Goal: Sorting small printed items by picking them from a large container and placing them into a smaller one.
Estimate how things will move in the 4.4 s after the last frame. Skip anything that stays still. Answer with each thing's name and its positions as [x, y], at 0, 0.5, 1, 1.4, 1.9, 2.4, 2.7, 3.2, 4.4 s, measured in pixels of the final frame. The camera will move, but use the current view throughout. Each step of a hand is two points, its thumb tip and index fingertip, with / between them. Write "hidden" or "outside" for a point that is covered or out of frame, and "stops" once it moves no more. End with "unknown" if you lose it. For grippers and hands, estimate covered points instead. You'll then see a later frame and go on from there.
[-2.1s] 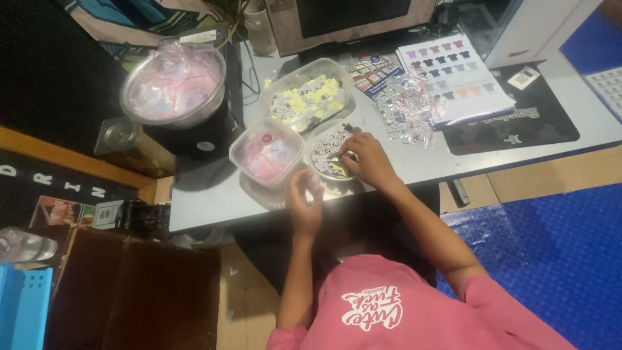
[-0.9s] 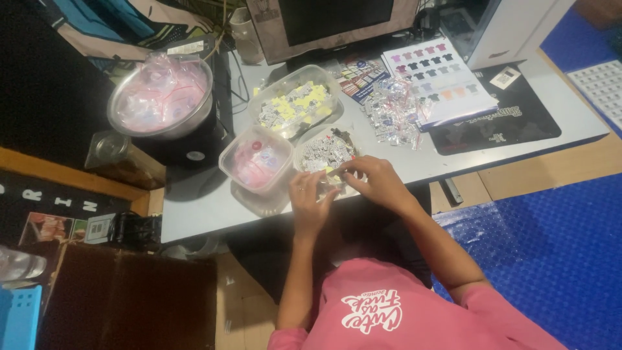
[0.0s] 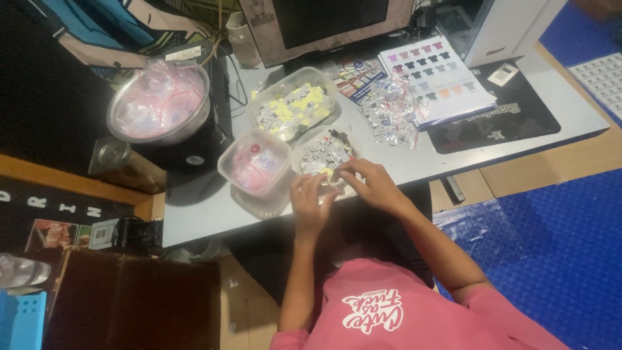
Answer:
left hand: [341, 193]/[325, 175] [343, 196]/[328, 177] [348, 196]/[331, 174] [326, 190]/[305, 169] [334, 195]/[322, 176] [332, 193]/[319, 180] [320, 190]/[315, 182] [326, 189]/[320, 185] [334, 195]/[329, 190]
right hand: [338, 173]/[335, 170] [339, 185]/[336, 178] [340, 189]/[343, 171] [341, 190]/[344, 172] [340, 198]/[342, 178] [344, 194]/[339, 178] [344, 186]/[343, 170] [344, 191]/[338, 172] [341, 192]/[337, 189]

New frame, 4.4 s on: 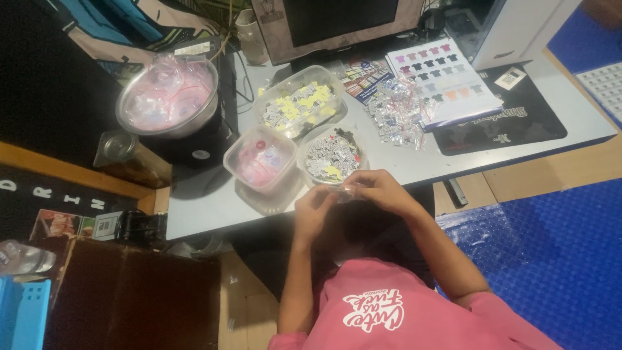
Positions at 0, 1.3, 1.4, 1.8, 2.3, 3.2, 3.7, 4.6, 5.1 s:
small clear zip bag: [341, 192] [315, 192] [311, 194] [310, 194] [314, 194] [319, 191] [331, 179] stops
small printed sticker: hidden hidden hidden hidden [331, 158] [345, 156] [338, 168] [337, 175] hidden
left hand: [338, 194]/[333, 188] [331, 196]/[310, 178] [326, 196]/[307, 179] [325, 195]/[306, 178] [329, 194]/[311, 177] [335, 193]/[318, 175] [342, 182]/[327, 162] [349, 185]/[334, 164] [329, 179]/[322, 162]
right hand: [345, 191]/[341, 187] [329, 174]/[324, 169] [333, 168]/[328, 161] [327, 174]/[327, 168] [338, 166]/[331, 157] [344, 155]/[346, 153] [342, 170]/[344, 163] [341, 176]/[346, 172] [344, 177]/[348, 170]

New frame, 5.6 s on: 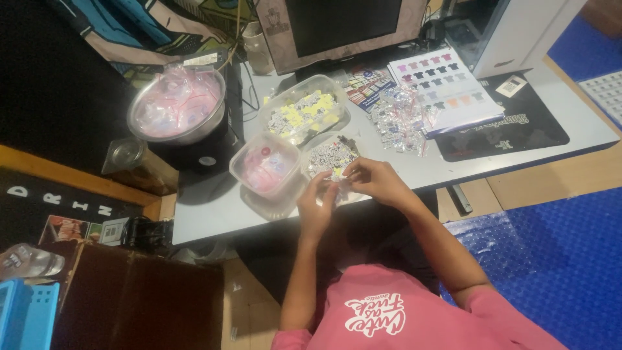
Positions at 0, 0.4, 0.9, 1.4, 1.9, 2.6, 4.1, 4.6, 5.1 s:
small clear zip bag: [337, 184] [339, 186] [337, 185] [341, 187] [339, 188] [342, 190] [347, 192] [341, 193] [333, 188]
left hand: [338, 185]/[330, 171] [340, 186]/[334, 173] [341, 187]/[329, 170] [347, 191]/[336, 174] [339, 193]/[327, 176] [344, 194]/[336, 185] [344, 196]/[337, 188] [344, 194]/[337, 187] [327, 189]/[324, 185]
right hand: [349, 187]/[345, 174] [348, 187]/[345, 176] [349, 183]/[345, 172] [351, 192]/[349, 184] [352, 187]/[349, 182] [351, 190]/[352, 183] [352, 193]/[349, 189] [348, 192]/[346, 186] [342, 178]/[340, 169]

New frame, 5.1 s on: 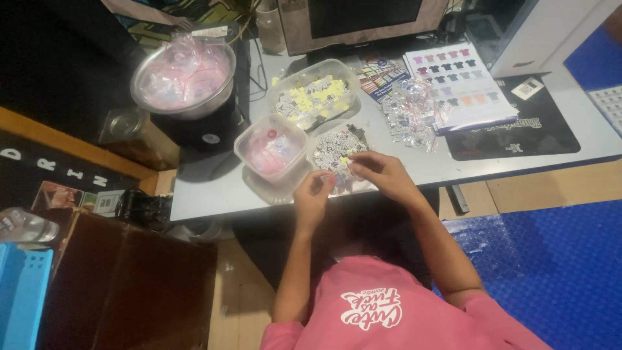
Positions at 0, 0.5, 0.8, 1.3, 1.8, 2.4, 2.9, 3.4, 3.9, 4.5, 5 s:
small clear zip bag: [340, 177] [347, 174] [348, 171] [394, 102] [413, 99] hidden hidden hidden hidden hidden hidden
small clear zip bag: hidden hidden hidden hidden hidden hidden hidden hidden [280, 142] [358, 150] [362, 147]
left hand: [334, 177]/[331, 173] [341, 178]/[334, 173] [343, 178]/[333, 172] [351, 181]/[337, 157] [354, 180]/[333, 151] [345, 172]/[332, 171] [345, 170]/[333, 171] [312, 149]/[302, 140] [293, 144]/[294, 143] [354, 154]/[353, 153] [357, 146]/[355, 148]
right hand: [351, 168]/[349, 158] [355, 161]/[356, 157] [355, 165]/[355, 152] [404, 106]/[406, 97] [418, 105]/[423, 92] [340, 166]/[347, 167] [343, 165]/[350, 166] [342, 166]/[350, 167] [345, 164]/[355, 174] [361, 157]/[365, 137] [372, 145]/[357, 146]

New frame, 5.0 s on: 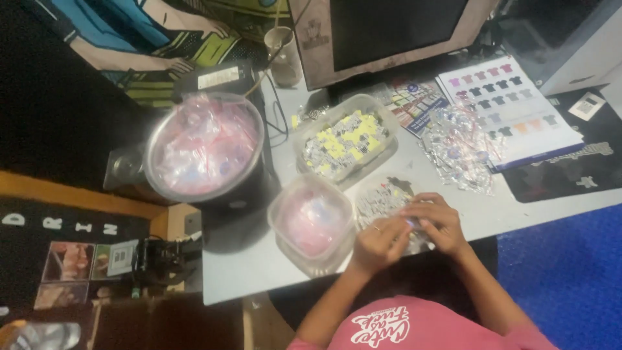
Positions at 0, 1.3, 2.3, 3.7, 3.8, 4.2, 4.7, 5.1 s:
small clear zip bag: [411, 224] [381, 170] [387, 157] [385, 165] stops
left hand: [408, 227]/[404, 228] [383, 172]/[383, 159] [391, 165]/[388, 147] [387, 161]/[384, 163] [386, 161]/[384, 165] [386, 165]/[387, 169] [391, 168]/[392, 170] [390, 165]/[393, 167]
right hand: [423, 222]/[401, 214] [384, 172]/[385, 166] [390, 155]/[393, 154] [384, 169]/[385, 166] [387, 167]/[387, 165] [387, 170]/[388, 164] [390, 165]/[389, 167] [385, 170]/[386, 166]

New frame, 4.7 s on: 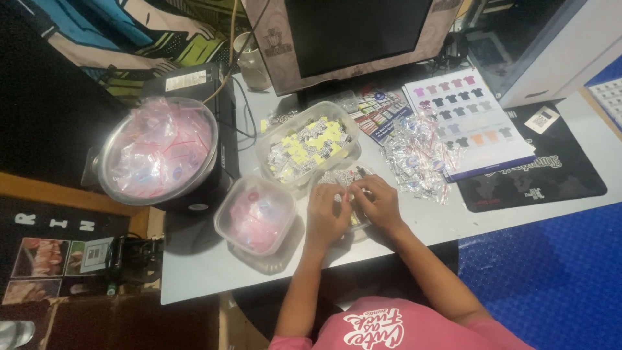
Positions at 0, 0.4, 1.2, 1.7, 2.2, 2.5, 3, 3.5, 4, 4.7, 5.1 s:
small clear zip bag: [348, 192] [346, 191] [344, 190] [345, 189] [346, 191] [352, 184] [352, 185] [351, 187] [345, 191] [348, 190] [337, 180]
left hand: [346, 194]/[347, 195] [345, 191]/[348, 193] [338, 188]/[341, 191] [343, 191]/[346, 191] [344, 196]/[345, 196] [348, 199]/[353, 180] [355, 200]/[353, 180] [358, 199]/[352, 180] [350, 195]/[346, 176] [354, 196]/[348, 179] [340, 188]/[326, 172]
right hand: [349, 187]/[349, 190] [346, 193]/[346, 189] [347, 187]/[346, 187] [346, 187]/[347, 185] [345, 190]/[347, 190] [353, 185]/[350, 184] [351, 191]/[352, 187] [352, 189]/[355, 186] [342, 198]/[346, 192] [347, 195]/[347, 187] [357, 195]/[347, 186]

